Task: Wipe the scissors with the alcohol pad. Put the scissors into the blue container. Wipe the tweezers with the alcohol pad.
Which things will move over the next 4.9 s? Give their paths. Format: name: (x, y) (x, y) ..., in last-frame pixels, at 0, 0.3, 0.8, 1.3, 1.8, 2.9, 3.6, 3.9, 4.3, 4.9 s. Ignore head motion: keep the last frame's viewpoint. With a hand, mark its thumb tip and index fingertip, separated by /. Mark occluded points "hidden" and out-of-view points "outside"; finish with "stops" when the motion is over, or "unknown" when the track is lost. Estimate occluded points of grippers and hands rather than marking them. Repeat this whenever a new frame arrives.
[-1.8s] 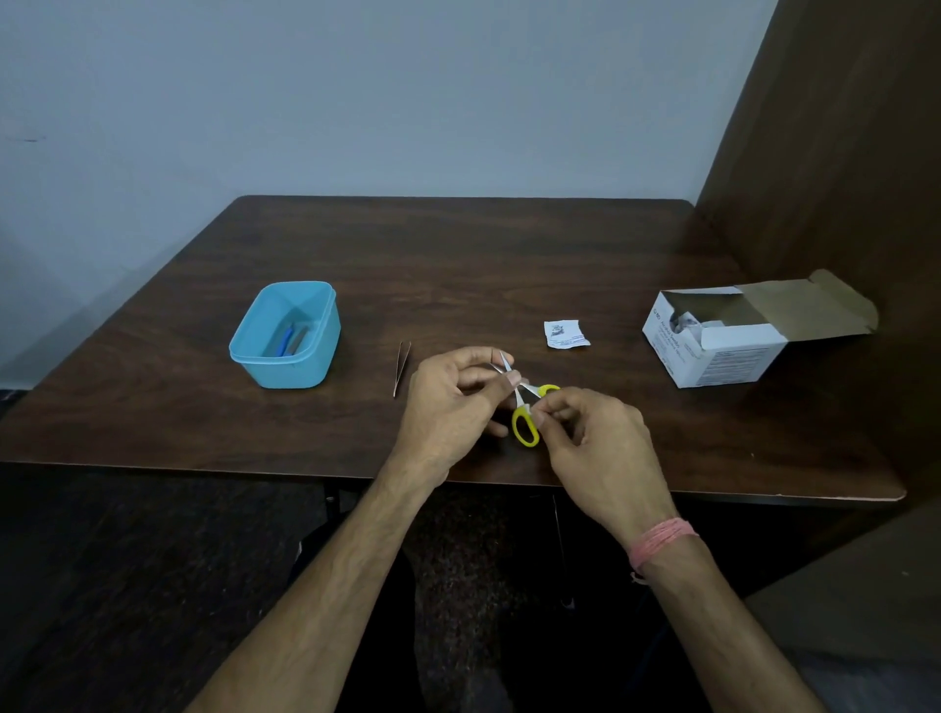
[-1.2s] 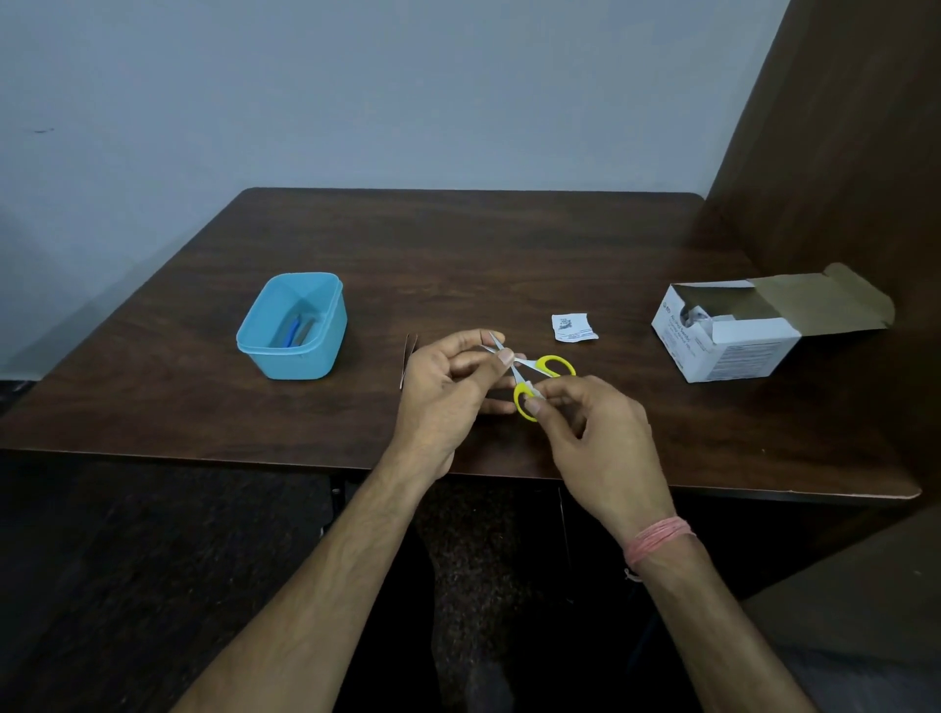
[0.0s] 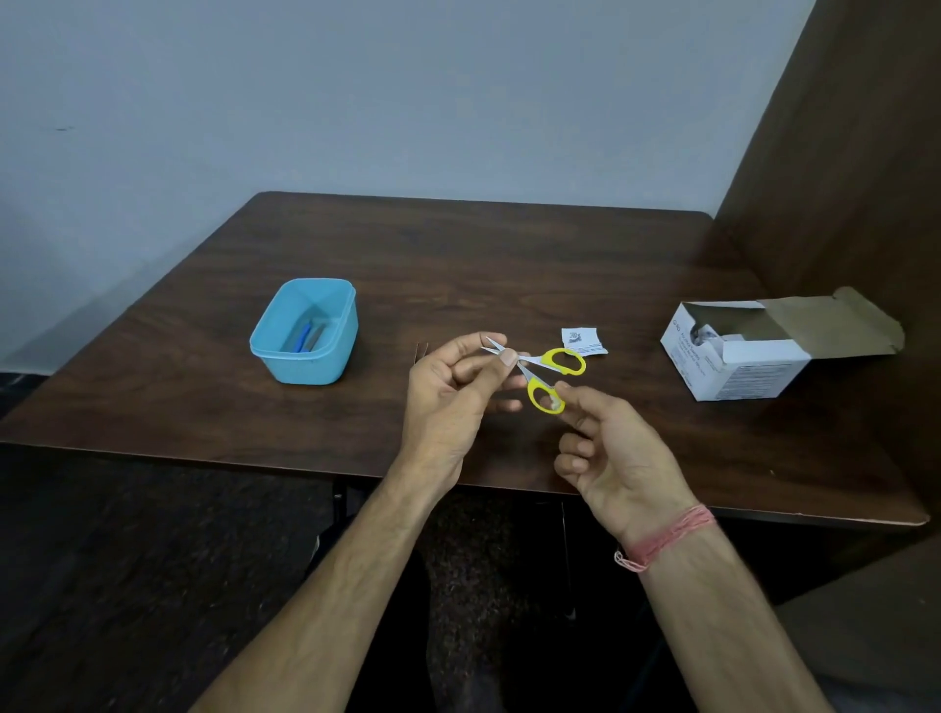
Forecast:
yellow-handled scissors: (532, 368) (528, 364) (535, 385) (539, 374) (462, 313) hidden hidden hidden hidden hidden
metal tweezers: (421, 351) (421, 351) (421, 351) (421, 351) (421, 351) (421, 351) (412, 360) (483, 359) (527, 375) (539, 395)
small white alcohol pad: (556, 400) (558, 408) (570, 376) (559, 376) (532, 360) (513, 371) (516, 375) (530, 359) (563, 373) (557, 378)
left hand: (506, 357)/(503, 346) (501, 353)/(497, 343) (515, 362)/(510, 347) (529, 372)/(531, 347) (454, 296)/(451, 291) (317, 301)/(312, 297) (423, 369)/(407, 364) (467, 368)/(465, 377) (505, 382)/(511, 389) (522, 394)/(523, 396)
right hand: (552, 392)/(558, 391) (554, 397)/(551, 396) (570, 383)/(577, 386) (560, 388)/(563, 384) (533, 367)/(540, 369) (514, 374)/(523, 379) (520, 381)/(513, 372) (533, 364)/(525, 359) (559, 378)/(557, 363) (561, 377)/(561, 369)

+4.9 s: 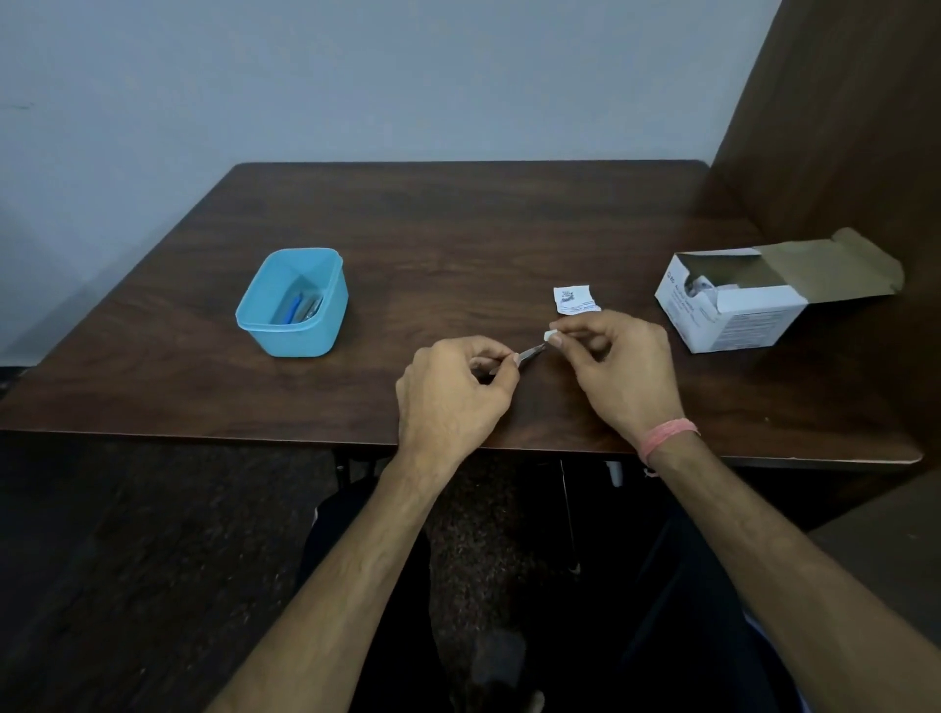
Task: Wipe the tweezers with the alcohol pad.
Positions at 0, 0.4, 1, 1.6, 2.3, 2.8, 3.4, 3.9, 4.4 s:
right hand: (553, 336)/(553, 328) (551, 347)/(548, 338) (555, 340)/(553, 336) (548, 343)/(549, 342) (548, 341)/(552, 339) (552, 341)/(555, 342) stops

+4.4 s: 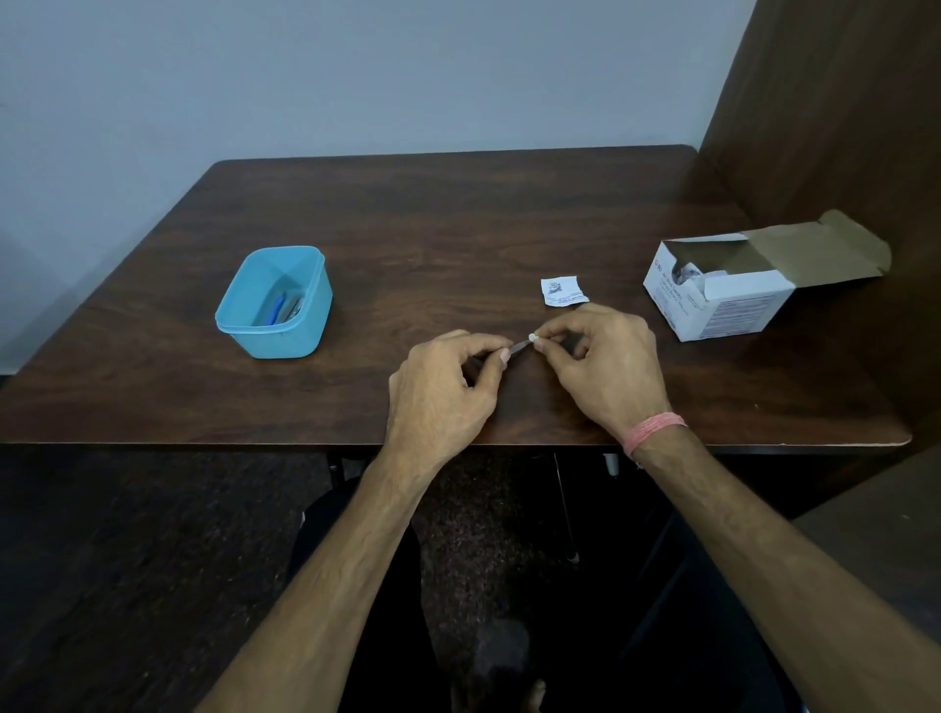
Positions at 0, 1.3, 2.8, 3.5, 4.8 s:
small white alcohol pad: (534, 338) (522, 348) (511, 344) (519, 338) (512, 351)
left hand: (503, 346)/(512, 344) (505, 364)/(520, 348) (502, 356)/(507, 345) (510, 359)/(512, 344) (508, 361)/(490, 339)
right hand: (542, 343)/(542, 340) (536, 353)/(530, 349) (524, 350)/(525, 344) (533, 345)/(532, 340) (522, 359)/(520, 353)

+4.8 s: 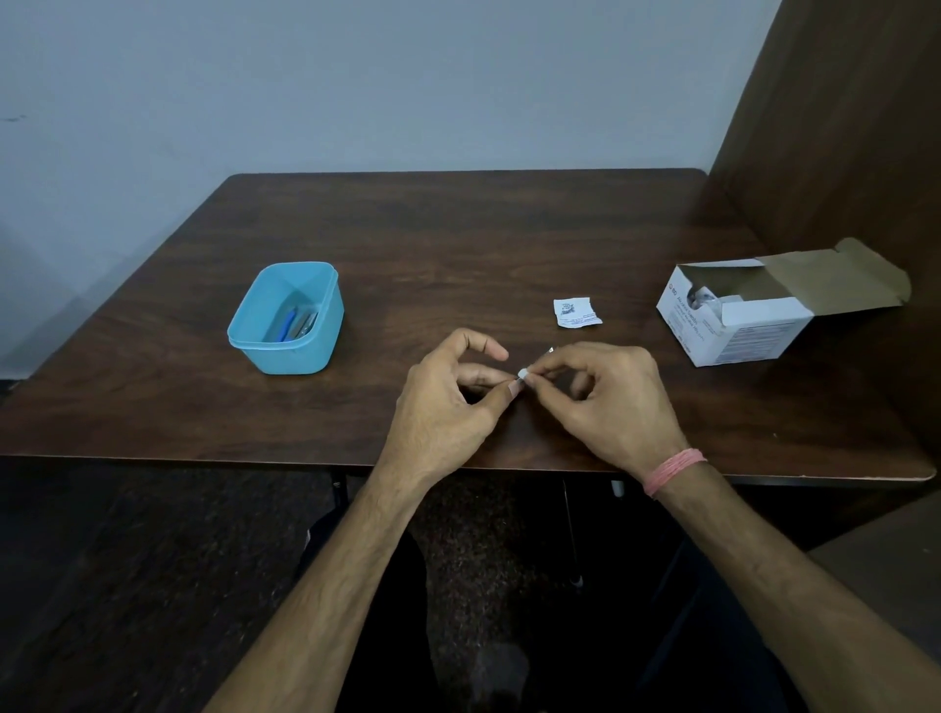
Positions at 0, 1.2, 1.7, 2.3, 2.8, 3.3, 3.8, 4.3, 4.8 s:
small white alcohol pad: (523, 373) (518, 378) (548, 350) (520, 376) (552, 345) (522, 375) (554, 343) (525, 370) (554, 344)
left hand: (520, 384)/(502, 361) (517, 385)/(496, 372) (516, 385)/(487, 376) stops
right hand: (533, 381)/(531, 376) (526, 384)/(529, 383) (550, 352)/(558, 354) (527, 381)/(532, 379) (554, 344)/(563, 349) (527, 378)/(535, 376) (559, 344)/(566, 349) (535, 373)/(540, 371) (555, 343)/(564, 350)

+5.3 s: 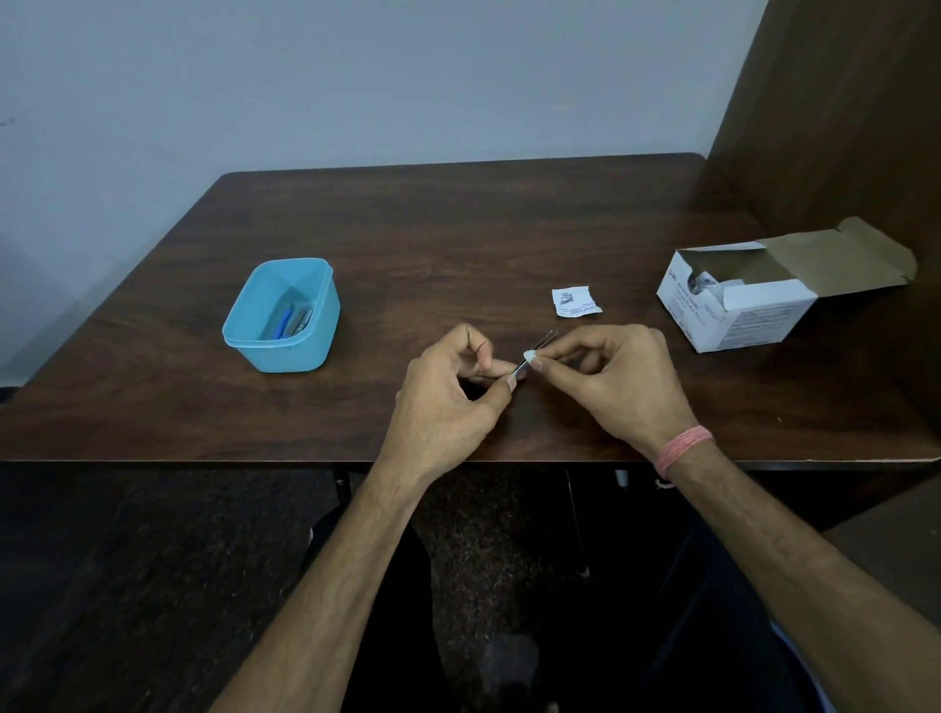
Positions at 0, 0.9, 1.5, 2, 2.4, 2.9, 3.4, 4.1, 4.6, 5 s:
metal tweezers: (532, 353) (538, 346) (533, 354) (529, 360) (530, 359) (535, 356) (528, 359) (515, 370) stops
small white alcohol pad: (529, 356) (518, 369) (535, 348) (545, 339) (545, 338) (556, 331) (544, 339) (522, 361) (532, 354) (527, 360)
left hand: (510, 380)/(488, 373) (517, 373)/(516, 345) (511, 380)/(524, 364) (512, 379)/(514, 350) (513, 378)/(513, 348) (508, 375)/(511, 349) (506, 372)/(511, 345) (504, 373)/(520, 357) (506, 371)/(508, 344) (507, 368)/(507, 343)
right hand: (536, 361)/(541, 360) (526, 377)/(532, 376) (542, 354)/(549, 354) (552, 341)/(559, 342) (554, 337)/(561, 338) (566, 333)/(575, 336) (552, 341)/(565, 346) (535, 365)/(535, 361) (544, 353)/(542, 348) (544, 354)/(533, 347)

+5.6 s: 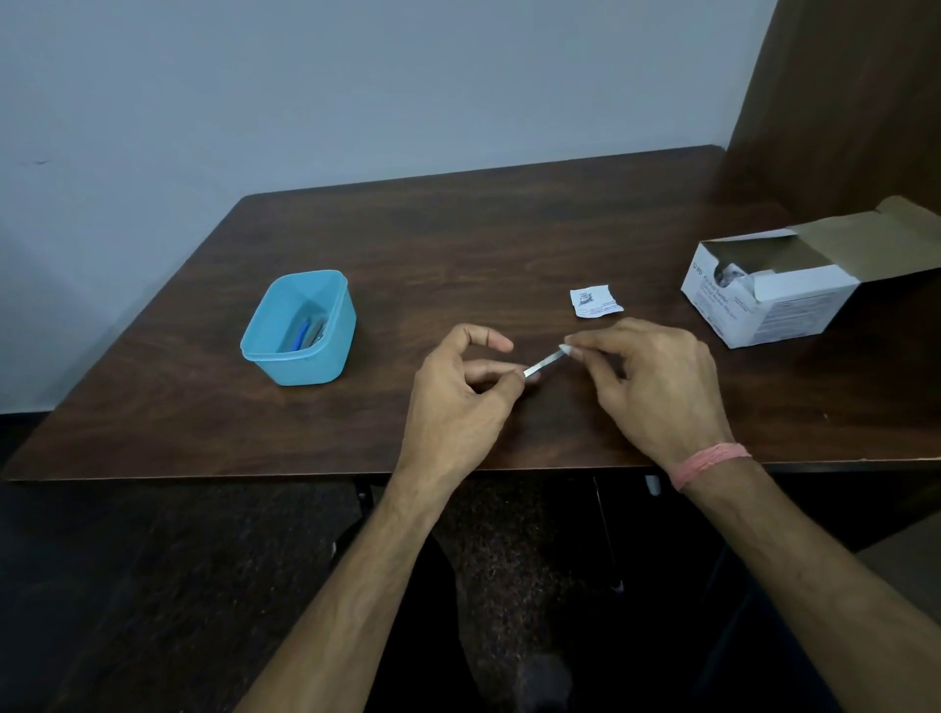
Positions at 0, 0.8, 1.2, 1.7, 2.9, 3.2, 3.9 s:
metal tweezers: (544, 363) (534, 356) (533, 364) (543, 355) (549, 345) (551, 354) (546, 368)
small white alcohol pad: (565, 348) (567, 345) (530, 365) (566, 343) (577, 334) (568, 334) (562, 370)
left hand: (516, 374)/(507, 349) (504, 364)/(481, 353) (514, 365)/(496, 353) (515, 368)/(496, 361) (522, 356)/(529, 351) (528, 360)/(537, 357) (515, 362)/(507, 347)
right hand: (577, 344)/(570, 336) (581, 339)/(574, 332) (562, 361)/(538, 349) (575, 338)/(569, 329) (584, 336)/(581, 321) (575, 342)/(577, 331) (557, 377)/(569, 364)

